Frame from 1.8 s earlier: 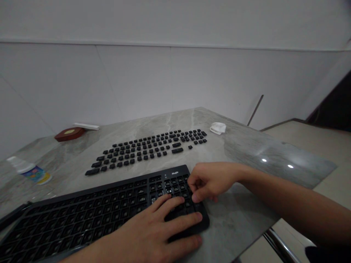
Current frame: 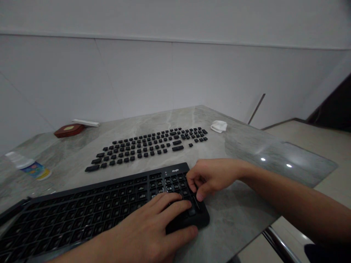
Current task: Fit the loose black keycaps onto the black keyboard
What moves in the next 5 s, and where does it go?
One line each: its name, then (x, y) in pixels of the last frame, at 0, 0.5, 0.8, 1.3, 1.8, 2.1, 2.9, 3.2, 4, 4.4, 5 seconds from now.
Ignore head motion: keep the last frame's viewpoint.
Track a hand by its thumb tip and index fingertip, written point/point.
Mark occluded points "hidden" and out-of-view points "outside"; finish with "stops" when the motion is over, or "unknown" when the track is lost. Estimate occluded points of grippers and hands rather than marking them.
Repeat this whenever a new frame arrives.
long black numpad keycap: (196, 192) (197, 193) (196, 192) (196, 192) (196, 192) (195, 192) (198, 198) (196, 194) (192, 188) (190, 188) (196, 199)
left hand: (177, 242)/(197, 230) (176, 243)/(197, 231) (175, 243)/(197, 230) (176, 241)/(198, 230) (176, 244)/(197, 230) (177, 243)/(197, 232) (180, 244)/(198, 236) (180, 243)/(197, 233) (171, 226)/(191, 213) (174, 231)/(191, 213) (174, 235)/(190, 214)
right hand: (198, 207)/(198, 197) (201, 210)/(198, 197) (199, 207)/(197, 199) (200, 204)/(199, 198) (199, 205)/(198, 199) (197, 202)/(196, 199) (204, 212)/(195, 200) (197, 203)/(193, 197) (187, 190)/(183, 182) (191, 199)/(183, 190) (208, 215)/(198, 203)

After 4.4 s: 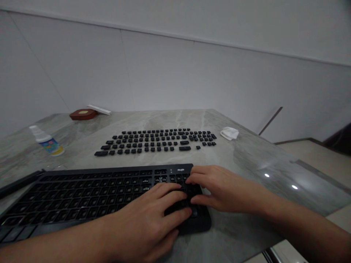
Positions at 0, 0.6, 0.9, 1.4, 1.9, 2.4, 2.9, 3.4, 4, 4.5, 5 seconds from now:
black keyboard: (114, 197) (114, 197) (114, 197) (114, 197) (114, 197) (114, 197) (124, 203) (125, 197) (162, 183) stops
long black numpad keycap: (195, 190) (200, 202) (200, 203) (200, 202) (201, 201) (203, 203) (194, 186) (194, 186) (194, 186) hidden hidden
left hand: (175, 228)/(194, 214) (175, 232)/(193, 215) (175, 234)/(193, 216) (176, 233)/(194, 215) (176, 237)/(208, 222) (180, 241)/(205, 223) (67, 173)/(70, 172) (53, 180)/(26, 204) (94, 169)/(89, 181) (85, 152)/(85, 157) (97, 156)/(101, 156)
right hand: (194, 200)/(187, 190) (210, 219)/(201, 206) (211, 219)/(202, 205) (209, 218)/(202, 206) (206, 210)/(209, 212) (203, 217)/(211, 212) (188, 168)/(187, 166) (185, 168)/(183, 168) (202, 147)/(208, 154) (181, 152)/(186, 157) (138, 168)/(145, 173)

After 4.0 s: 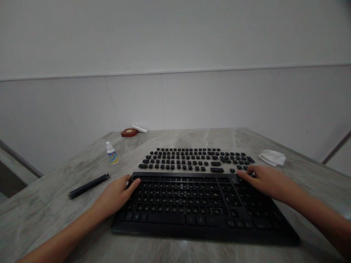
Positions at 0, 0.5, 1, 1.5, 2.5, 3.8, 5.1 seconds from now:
wide black shift keycap: (143, 166) (143, 166) (143, 166) (133, 180) (132, 204) stops
left hand: (140, 179)/(135, 188) (134, 164)/(133, 168) (139, 168)/(142, 168) (133, 182)/(132, 185) (125, 207)/(121, 213) (126, 208)/(123, 214) (126, 204)/(126, 210)
right hand: (238, 170)/(246, 180) (215, 173)/(220, 179) (174, 183)/(180, 190) (175, 191)/(184, 197) (150, 202)/(143, 201) (148, 233)/(133, 207) (147, 232)/(133, 205)

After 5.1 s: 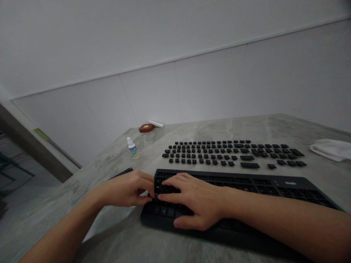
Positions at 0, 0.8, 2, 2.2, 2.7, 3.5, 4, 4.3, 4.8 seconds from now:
wide black shift keycap: (156, 198) (155, 198) (154, 200) (154, 198) (156, 192) (158, 188) (157, 198) stops
left hand: (151, 198)/(152, 204) (149, 200)/(149, 206) (153, 204)/(152, 202) (153, 202)/(151, 204) (152, 194)/(159, 195) (157, 187)/(161, 185) (154, 198)/(156, 201) (152, 204)/(157, 202) (154, 200)/(160, 201)

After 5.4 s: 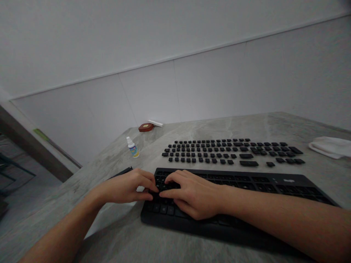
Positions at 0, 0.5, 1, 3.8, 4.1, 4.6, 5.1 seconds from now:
right hand: (175, 202)/(160, 197) (175, 202)/(160, 197) (176, 203)/(159, 198) (174, 200)/(161, 198) (174, 200)/(161, 198) (174, 200)/(161, 197) (182, 183)/(173, 182)

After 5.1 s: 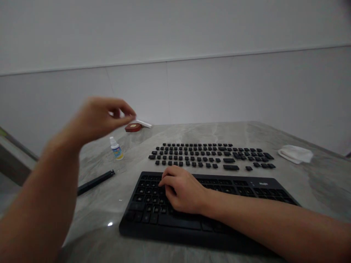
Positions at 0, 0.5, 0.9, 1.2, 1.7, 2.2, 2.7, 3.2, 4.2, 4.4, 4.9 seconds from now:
small square black keycap: (157, 163) (158, 163) (153, 168) (156, 187) (151, 200) (150, 203) (148, 206) stops
right hand: (168, 188)/(158, 187) (168, 189)/(159, 189) (168, 189)/(160, 189) (168, 193)/(160, 193) (163, 201)/(153, 202) (165, 202)/(151, 200) (165, 207)/(149, 206) (166, 206)/(152, 207) (166, 205)/(148, 201) (166, 207)/(150, 208) (165, 207)/(149, 204)

